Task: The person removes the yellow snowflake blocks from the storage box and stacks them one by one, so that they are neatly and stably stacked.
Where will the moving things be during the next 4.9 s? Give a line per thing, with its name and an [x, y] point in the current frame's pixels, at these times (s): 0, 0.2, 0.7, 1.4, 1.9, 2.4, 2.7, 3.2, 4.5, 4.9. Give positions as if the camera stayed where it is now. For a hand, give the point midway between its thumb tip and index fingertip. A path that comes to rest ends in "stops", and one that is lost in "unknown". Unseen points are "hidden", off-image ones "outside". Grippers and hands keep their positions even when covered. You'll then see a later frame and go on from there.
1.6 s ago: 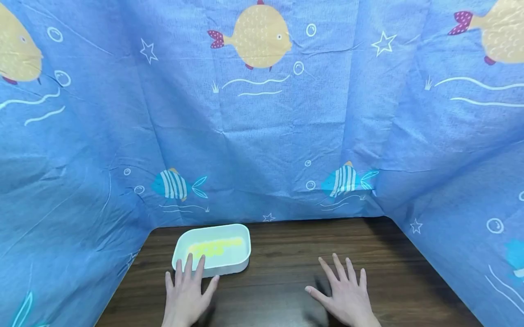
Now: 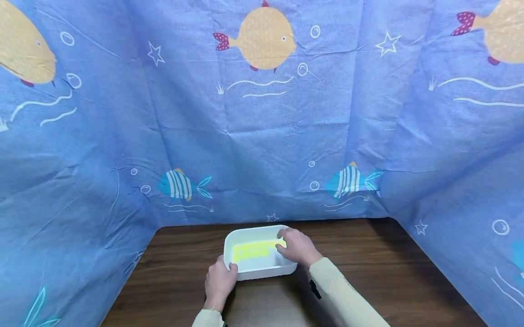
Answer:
yellow snowflake block: [264, 253] [264, 253] [267, 253] [268, 252] [269, 255] [307, 223] [331, 238] [333, 248] stops
right hand: [278, 245] [273, 251] [270, 256] [274, 257] [271, 259] [310, 224] [335, 238] [343, 252] [338, 255] [338, 255]

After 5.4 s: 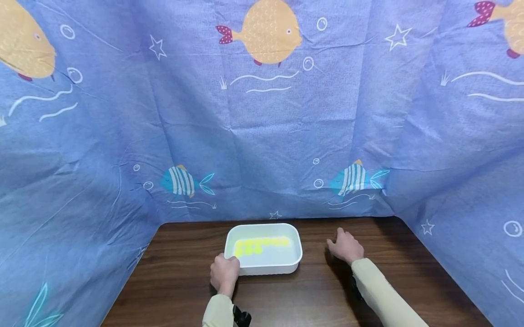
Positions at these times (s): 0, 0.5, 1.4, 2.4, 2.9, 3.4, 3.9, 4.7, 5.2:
yellow snowflake block: [276, 242] [276, 242] [275, 242] [274, 248] [274, 246] [275, 238] [320, 225] [338, 247] [337, 246]
right hand: [334, 242] [283, 230] [279, 252] [278, 249] [279, 250] [276, 238] [324, 226] [343, 248] [343, 250]

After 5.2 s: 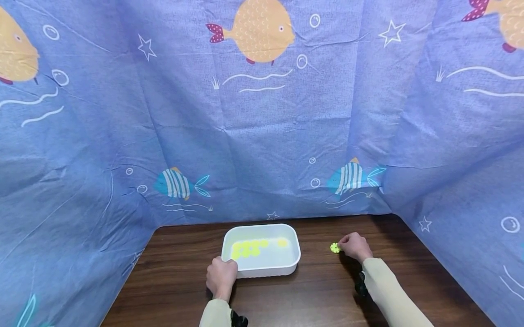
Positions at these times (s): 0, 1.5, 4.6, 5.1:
yellow snowflake block: [282, 243] [282, 243] hidden [273, 252]
right hand: [342, 249] [340, 250] [279, 248] [277, 253]

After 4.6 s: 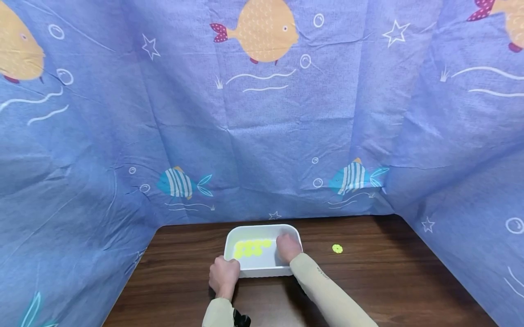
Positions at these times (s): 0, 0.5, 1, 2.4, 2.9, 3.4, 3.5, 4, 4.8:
yellow snowflake block: hidden [275, 252] [273, 254] [338, 241] [337, 245] stops
right hand: [282, 248] [279, 253] [276, 254] [344, 243] [345, 247] stops

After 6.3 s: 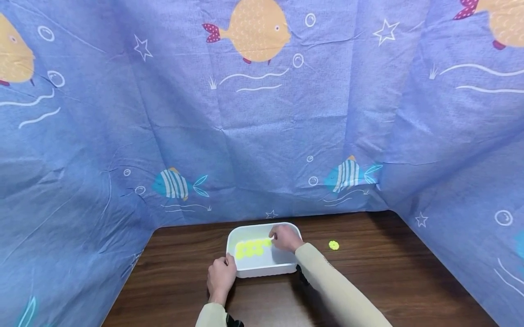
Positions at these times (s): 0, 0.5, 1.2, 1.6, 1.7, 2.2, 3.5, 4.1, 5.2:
yellow snowflake block: [267, 243] [268, 242] [270, 247] [272, 246] [272, 247] [272, 246] [319, 218] [333, 238] [333, 243]
right hand: [273, 241] [270, 246] [274, 252] [275, 252] [275, 252] [275, 251] [323, 218] [338, 240] [339, 244]

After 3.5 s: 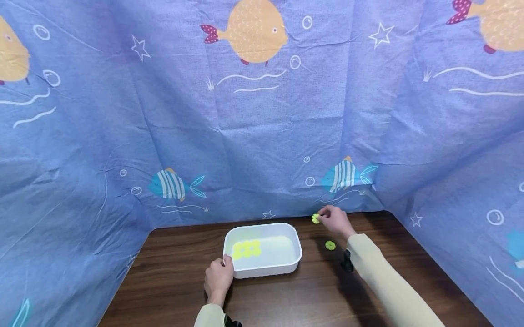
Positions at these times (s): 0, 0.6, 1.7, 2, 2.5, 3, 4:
yellow snowflake block: [316, 218] [330, 238] [330, 243] stops
right hand: [319, 219] [335, 240] [336, 244] stops

